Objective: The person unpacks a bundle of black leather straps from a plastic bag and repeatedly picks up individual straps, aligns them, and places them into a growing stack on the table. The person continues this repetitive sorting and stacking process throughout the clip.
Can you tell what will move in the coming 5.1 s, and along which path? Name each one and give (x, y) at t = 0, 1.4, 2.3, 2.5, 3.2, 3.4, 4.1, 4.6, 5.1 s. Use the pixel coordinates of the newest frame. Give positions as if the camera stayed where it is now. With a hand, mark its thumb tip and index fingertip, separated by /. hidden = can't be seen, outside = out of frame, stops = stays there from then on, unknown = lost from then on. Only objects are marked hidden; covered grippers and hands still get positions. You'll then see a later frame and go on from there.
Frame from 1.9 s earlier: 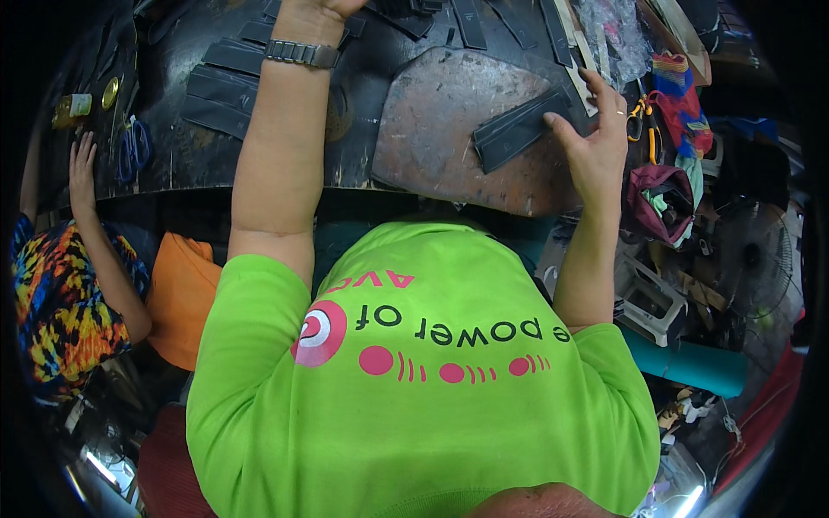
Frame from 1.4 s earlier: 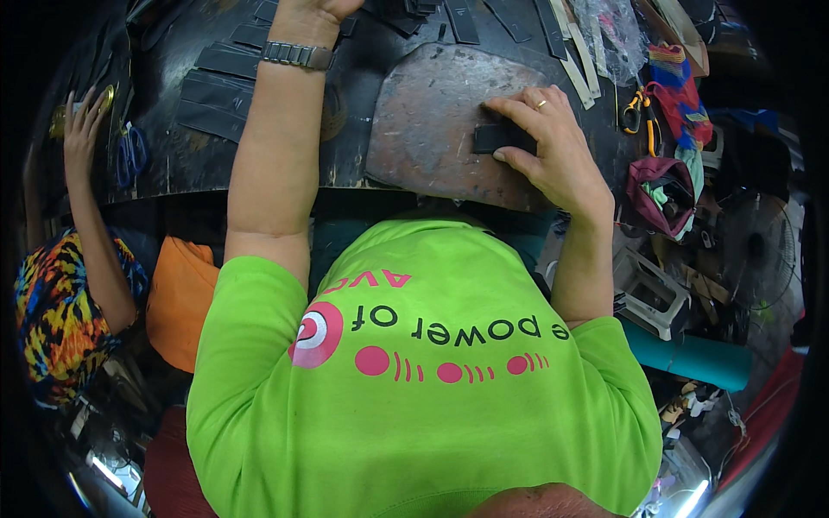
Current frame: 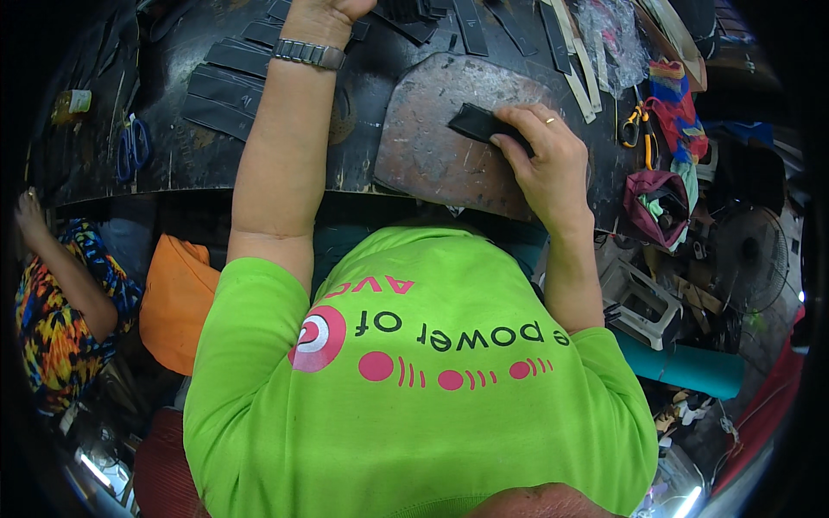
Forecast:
thick bundle of black leather straps: (407, 10) (402, 17) (413, 15) (413, 10) (413, 10) (413, 9) (415, 13) (418, 15) (424, 14)
small stack of black leather straps: (495, 129) (498, 135) (512, 135) (512, 135) (513, 139) (513, 138) (507, 135) stops
black leather strap: hidden hidden hidden hidden hidden hidden (510, 131) (515, 118) (537, 113)
right hand: (501, 137)/(504, 115) (513, 137)/(512, 117) (562, 144)/(578, 89) (580, 168)/(591, 117) (559, 165)/(564, 130) (559, 166)/(563, 128) (551, 154)/(549, 134) (549, 151)/(549, 135) (534, 157)/(540, 124)

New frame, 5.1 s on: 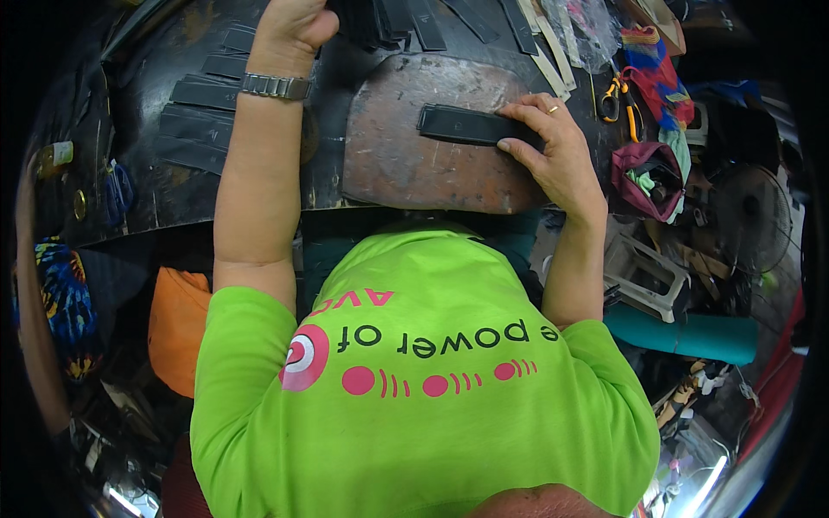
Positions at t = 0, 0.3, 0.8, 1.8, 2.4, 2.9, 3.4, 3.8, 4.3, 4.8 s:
thick bundle of black leather straps: (369, 19) (390, 20) (419, 13) (420, 25) (403, 20) (402, 22) (401, 21) (371, 7) (360, 8) outside
small stack of black leather straps: (477, 126) (479, 125) (506, 109) (506, 109) (506, 109) (506, 109) (509, 111) (505, 105) (432, 126) (406, 113)
black leather strap: (505, 101) (518, 96) (541, 90) (547, 17) (517, 112) (516, 108) hidden hidden hidden hidden
left hand: outside outside outside (451, 3)/(467, 1) outside outside outside outside outside outside
right hand: (508, 146)/(509, 111) (507, 139)/(510, 109) (533, 94)/(531, 71) (555, 28)/(561, 20) (521, 99)/(512, 86) (523, 103)/(509, 84) (528, 100)/(515, 69) (520, 119)/(519, 87) (446, 134)/(440, 106) (402, 132)/(387, 94)

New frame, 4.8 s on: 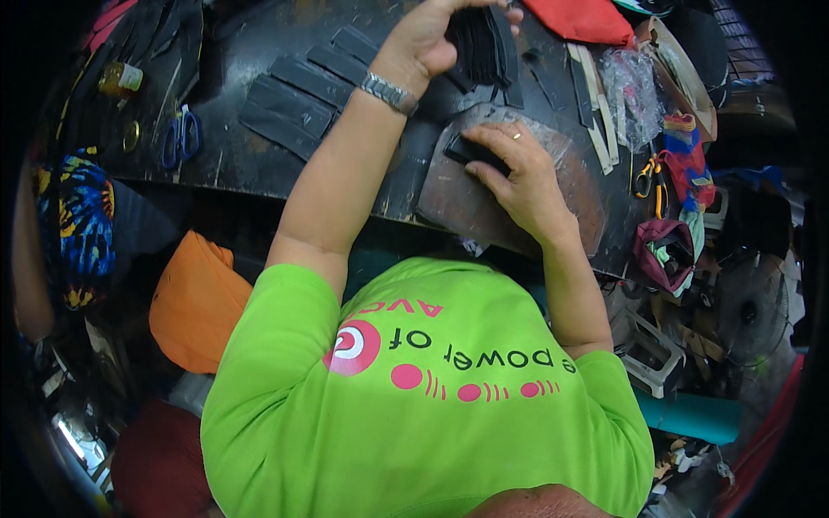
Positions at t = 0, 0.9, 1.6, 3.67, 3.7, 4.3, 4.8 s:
thick bundle of black leather straps: (483, 41) (492, 61) (451, 21) (490, 61) (489, 61) (449, 22) (448, 13)
small stack of black leather straps: (482, 155) (502, 168) stops
black leather strap: hidden hidden hidden (519, 43) (520, 44) (520, 63) (551, 67)
left hand: (490, 1)/(504, 2) (517, 45)/(521, 46) outside (511, 45)/(514, 47) (511, 45)/(514, 47) outside outside
right hand: (475, 170)/(472, 134) (538, 62)/(545, 53) (529, 72)/(531, 54) (526, 61)/(532, 60) (527, 61)/(531, 61) (528, 67)/(535, 57) (538, 69)/(550, 60)

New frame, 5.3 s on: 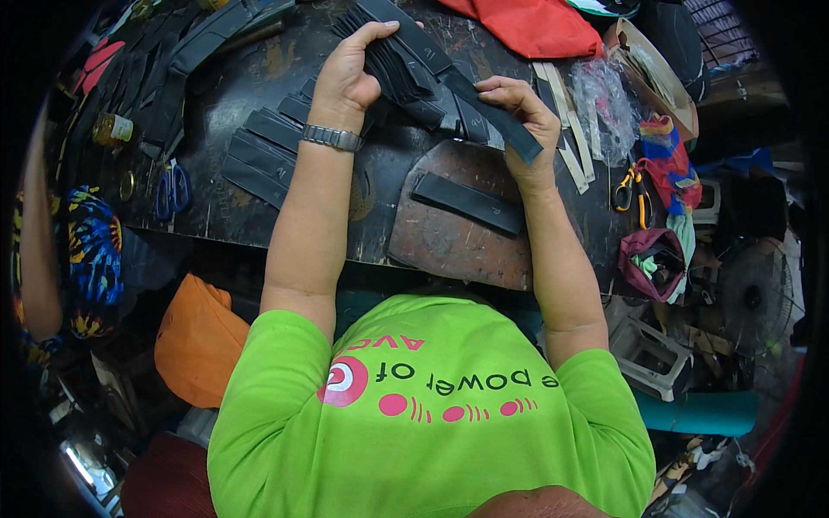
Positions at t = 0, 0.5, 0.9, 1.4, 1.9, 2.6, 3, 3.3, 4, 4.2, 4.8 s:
thick bundle of black leather straps: (396, 52) (398, 54) (396, 52) (394, 49) (406, 57) (438, 87) (446, 90) (444, 92) (413, 72) stops
black leather strap: (492, 114) (491, 116) (486, 119) (485, 99) (470, 103) hidden hidden hidden hidden hidden hidden
black leather strap: hidden hidden hidden hidden hidden (457, 64) (465, 67) (465, 77) (440, 65) (443, 62) (466, 93)
left hand: (392, 24)/(405, 18) (395, 26)/(406, 19) (392, 27)/(403, 21) (384, 24)/(389, 22) (402, 32)/(416, 25) (460, 72)/(458, 64) (466, 78)/(464, 67) (462, 74)/(464, 69) (430, 54)/(431, 50) (434, 55)/(434, 50) (428, 50)/(434, 46)
right hand: (484, 108)/(486, 95) (477, 111)/(482, 97) (474, 112)/(477, 97) (492, 98)/(491, 86) (475, 97)/(478, 82) (473, 99)/(485, 87) (475, 99)/(490, 88) (475, 99)/(487, 72) (485, 96)/(492, 77) (481, 103)/(483, 94) (475, 105)/(479, 92)

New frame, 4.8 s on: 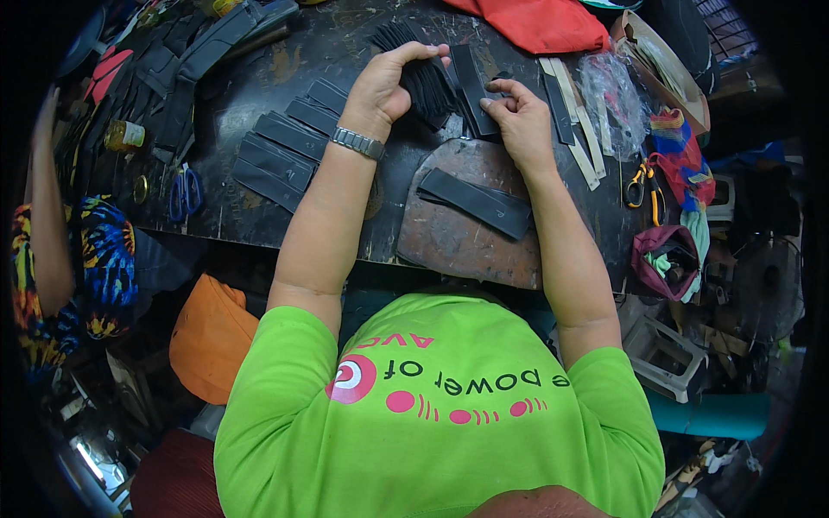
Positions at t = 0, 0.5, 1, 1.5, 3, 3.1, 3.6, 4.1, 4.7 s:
thick bundle of black leather straps: (420, 75) (434, 76) (432, 76) (446, 86) (446, 86) (441, 82) (436, 79) (434, 77) (449, 77)
left hand: (431, 49)/(438, 45) (443, 55)/(452, 52) (445, 60)/(459, 54) (462, 73)/(467, 68) (457, 64)/(463, 62) (446, 54)/(449, 55) (444, 55)/(445, 55) (444, 50)/(457, 45) (458, 52)/(475, 47)
right hand: (482, 102)/(486, 89) (485, 106)/(485, 91) (483, 92)/(485, 87) (468, 98)/(475, 89) (481, 92)/(485, 88) (485, 91)/(488, 87) (476, 92)/(479, 76) (480, 93)/(483, 82) (467, 98)/(484, 58)

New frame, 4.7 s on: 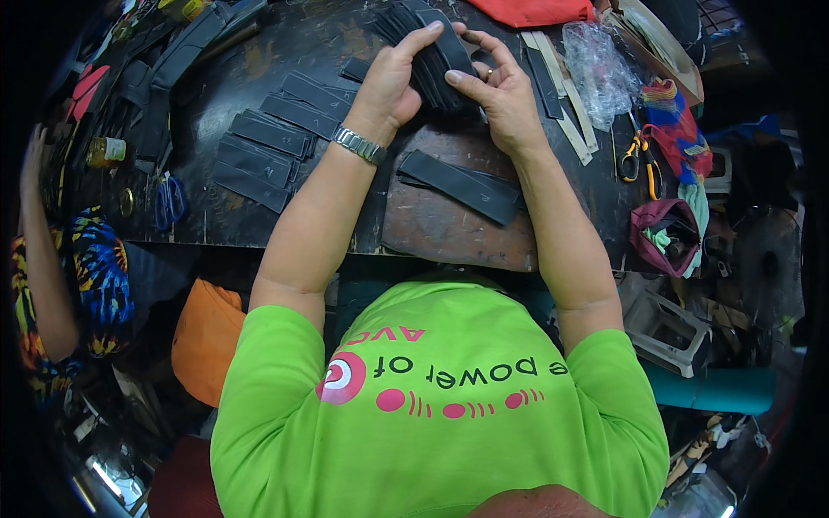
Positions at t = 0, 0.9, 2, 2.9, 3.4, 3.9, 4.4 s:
thick bundle of black leather straps: (425, 57) (384, 36) (422, 58) (432, 65) (438, 68) (433, 72) (425, 61)
black leather strap: (449, 47) (500, 68) hidden hidden hidden hidden hidden
black leather strap: hidden hidden (441, 53) (495, 73) (494, 73) hidden hidden
black leather strap: hidden hidden hidden hidden hidden (454, 73) (525, 57)
left hand: (433, 30)/(451, 24) (389, 18)/(401, 8) (431, 41)/(442, 37) (438, 46)/(444, 46) (443, 51)/(448, 51) (451, 58)/(458, 59) (434, 41)/(442, 33)
right hand: (446, 78)/(461, 34) (502, 86)/(516, 70) (469, 73)/(476, 63) (497, 58)/(498, 57) (505, 72)/(513, 61) (469, 60)/(470, 52) (530, 47)/(533, 39)

